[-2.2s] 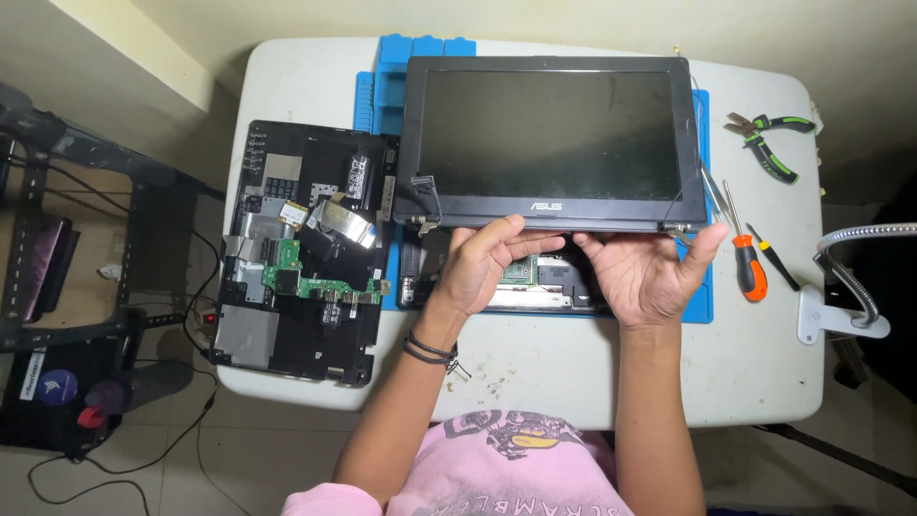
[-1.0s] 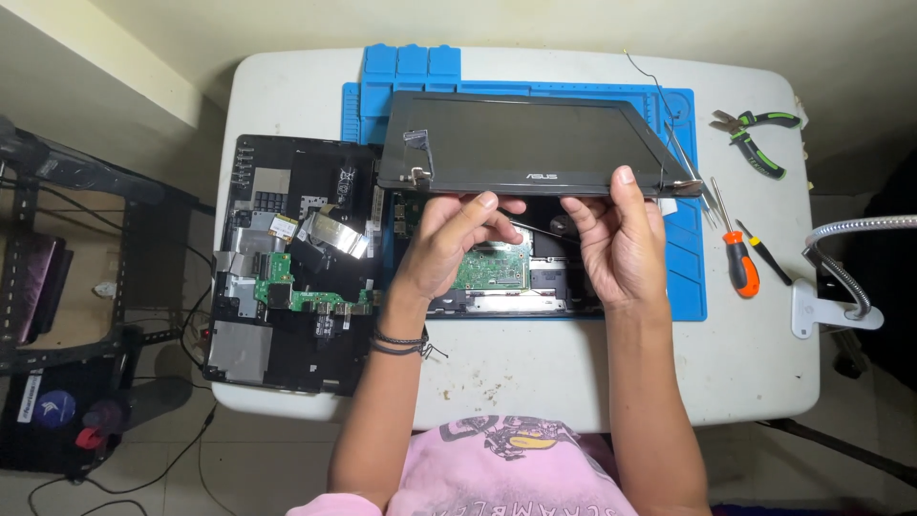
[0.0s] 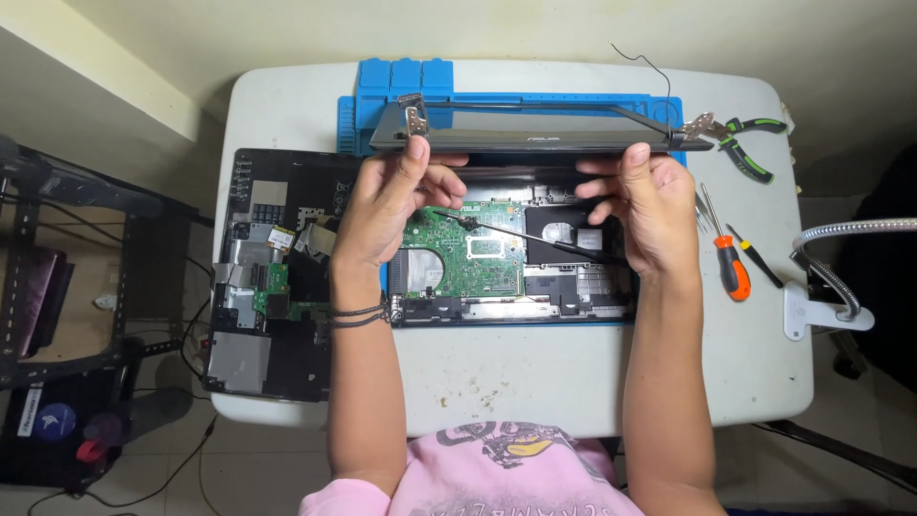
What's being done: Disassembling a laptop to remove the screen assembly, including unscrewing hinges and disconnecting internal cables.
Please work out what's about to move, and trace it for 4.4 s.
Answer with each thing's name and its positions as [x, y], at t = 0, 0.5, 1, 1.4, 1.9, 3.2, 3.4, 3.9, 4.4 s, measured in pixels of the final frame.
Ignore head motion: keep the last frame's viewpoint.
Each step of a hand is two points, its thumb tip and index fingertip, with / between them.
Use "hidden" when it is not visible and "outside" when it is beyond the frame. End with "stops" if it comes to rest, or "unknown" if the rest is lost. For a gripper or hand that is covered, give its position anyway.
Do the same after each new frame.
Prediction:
left hand: [424, 136]/[457, 181] [425, 123]/[432, 158] [421, 131]/[433, 148] [423, 120]/[443, 141] [427, 141]/[440, 144] [521, 317]/[520, 324] [513, 318]/[519, 325] [507, 314]/[521, 319] [502, 303]/[517, 305]
right hand: [637, 143]/[604, 160] [653, 131]/[642, 148] [674, 145]/[661, 149] [661, 185]/[665, 145] [614, 173]/[603, 136] [627, 151]/[602, 152] [628, 150]/[605, 152] [666, 136]/[612, 153] [659, 131]/[611, 145]

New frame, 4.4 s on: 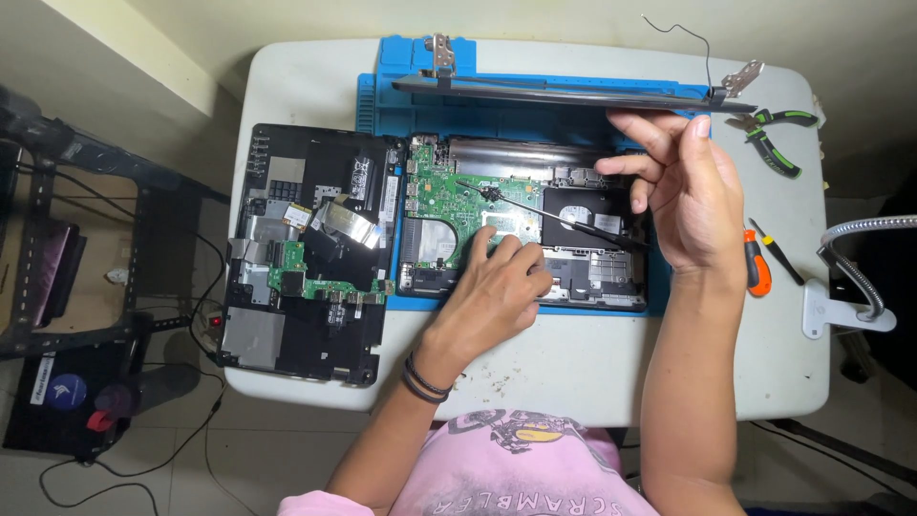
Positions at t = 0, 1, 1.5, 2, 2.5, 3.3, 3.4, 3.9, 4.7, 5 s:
ASUS laptop screen assembly: [573, 97] [570, 99] [570, 101] [571, 105] [577, 99] [574, 102] [572, 104] [547, 136] [540, 135] [557, 89]
long black-handled screwdriver: [555, 218] [555, 218] [555, 218] [555, 218] [574, 226] [579, 233] [584, 226] [598, 238] stops
left hand: [522, 290]/[537, 292] [537, 297]/[543, 307] [570, 296]/[571, 279] [578, 214]/[565, 128] [549, 210]/[569, 117] [531, 205]/[546, 117] [526, 215]/[544, 129] [510, 231]/[529, 191] [498, 195]/[517, 199] [481, 180]/[519, 193]
right hand: [700, 116]/[647, 130] [693, 121]/[643, 135] [692, 122]/[647, 140] [681, 131]/[647, 141] [609, 238]/[615, 199] [648, 252]/[637, 252] [655, 254]/[643, 251] [657, 252]/[644, 238] [635, 246]/[626, 230] [701, 203]/[686, 189]

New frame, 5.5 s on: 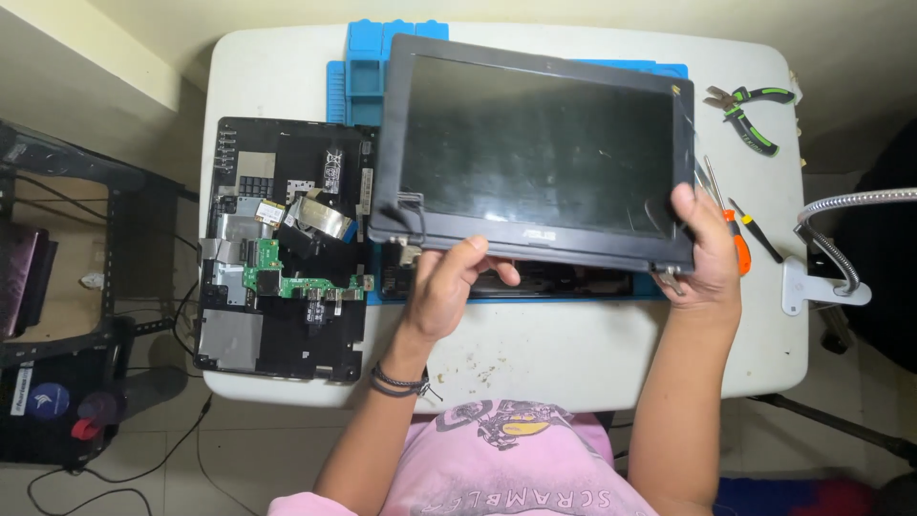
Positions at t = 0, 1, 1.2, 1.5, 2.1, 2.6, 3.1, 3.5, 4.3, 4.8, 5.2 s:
ASUS laptop screen assembly: [539, 151] [543, 171] [533, 168] [534, 177] [529, 181] [528, 183] [521, 173] [525, 165] [527, 166] [524, 110] [519, 117]
left hand: [481, 243]/[505, 247] [406, 215]/[417, 193] [399, 215]/[411, 195] [408, 216]/[416, 193] [405, 238]/[396, 212] [389, 224]/[390, 205] [394, 209]/[399, 194] [378, 199]/[400, 186] [424, 229]/[441, 204] [409, 178]/[427, 160] [418, 168]/[417, 160]
right hand: [683, 195]/[662, 170] [652, 207]/[647, 171] [635, 206]/[634, 184] [637, 204]/[635, 178] [641, 204]/[630, 192] [646, 202]/[636, 176] [656, 207]/[641, 183] [677, 189]/[649, 174] [658, 216]/[651, 171] [649, 182]/[652, 140] [647, 164]/[640, 140]

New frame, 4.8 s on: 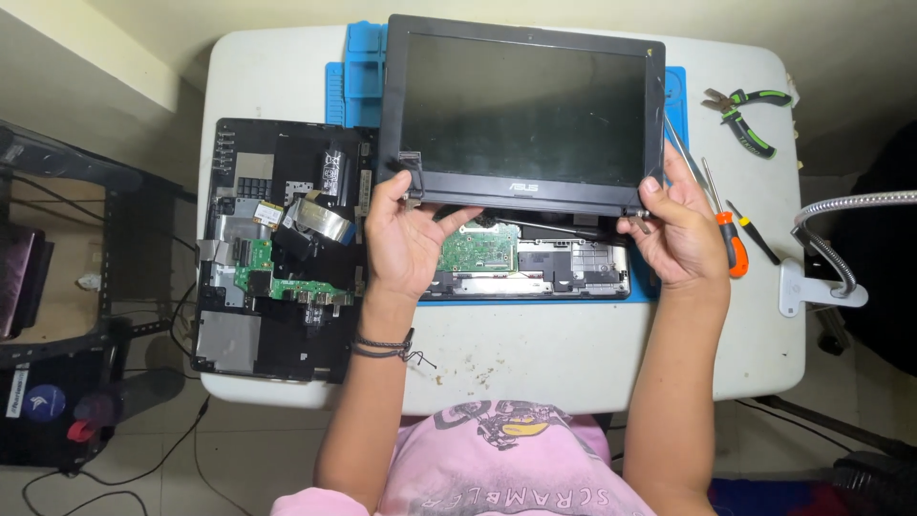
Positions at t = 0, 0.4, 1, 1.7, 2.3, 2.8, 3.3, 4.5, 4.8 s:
ASUS laptop screen assembly: [523, 112] [518, 116] [524, 95] [517, 55] [529, 25] [524, 3] [522, 4] [526, 23] [523, 20]
left hand: [408, 179]/[426, 162] [416, 169]/[415, 162] [419, 176]/[415, 166] [407, 167]/[403, 146] [407, 133]/[423, 136] [407, 120]/[425, 135] [410, 120]/[429, 142] [419, 121]/[398, 141] [429, 143]/[406, 145]
right hand: [648, 184]/[651, 142] [646, 166]/[639, 142] [648, 177]/[648, 147] [640, 162]/[629, 160] [616, 149]/[606, 145] [607, 125]/[590, 145] [599, 125]/[592, 159] [602, 138]/[617, 180] [588, 189]/[608, 180]

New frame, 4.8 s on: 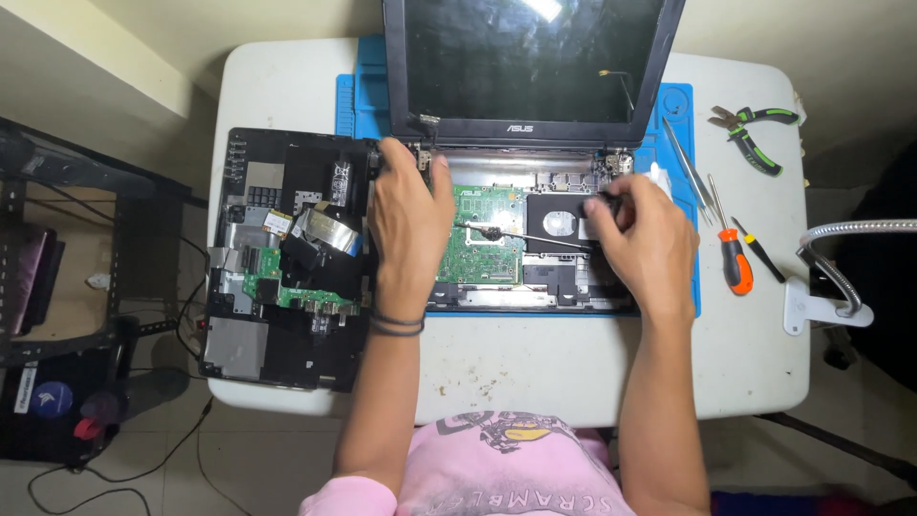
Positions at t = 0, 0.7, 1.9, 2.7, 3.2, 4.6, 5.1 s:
ASUS laptop screen assembly: [529, 57] [522, 77] stops
long black-handled screwdriver: [553, 242] [559, 243] [581, 218] [495, 224] [521, 218] [625, 220] [566, 185]
left hand: [436, 164]/[414, 166] [500, 245]/[502, 229] [428, 269]/[437, 249] [423, 266]/[441, 255] [440, 265]/[441, 256] [523, 231]/[506, 187] [524, 266]/[475, 205]
right hand: [591, 210]/[611, 202] [584, 245]/[589, 248] [617, 235]/[603, 235] [540, 241]/[525, 243] [559, 244]/[547, 237] [665, 228]/[659, 224] [603, 213]/[602, 207]

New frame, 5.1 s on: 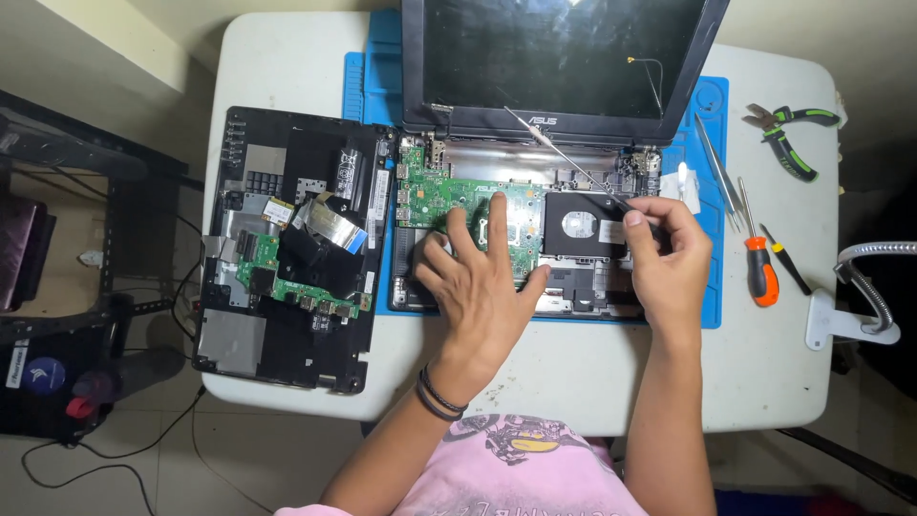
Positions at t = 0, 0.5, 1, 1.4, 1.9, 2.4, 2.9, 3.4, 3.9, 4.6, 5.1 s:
long black-handled screwdriver: [593, 181] [589, 181] [588, 184] [591, 184] [592, 186] [573, 206] [574, 200] [575, 197] [565, 205] [576, 197] [575, 197]
left hand: [543, 267]/[495, 199] [533, 273]/[496, 198] [531, 274]/[497, 198] [530, 273]/[495, 200] [529, 273]/[496, 209] [530, 274]/[495, 212] [532, 274]/[492, 216] [531, 274]/[490, 218] [539, 285]/[490, 221] stops
right hand: [634, 214]/[633, 208] [630, 211]/[627, 207] [633, 212]/[629, 210] [636, 213]/[633, 210] [636, 216]/[632, 213] [618, 219]/[617, 218] [623, 218]/[619, 217] [626, 219]/[621, 218] [617, 220]/[614, 221] [631, 219]/[624, 220] [631, 217]/[626, 220]

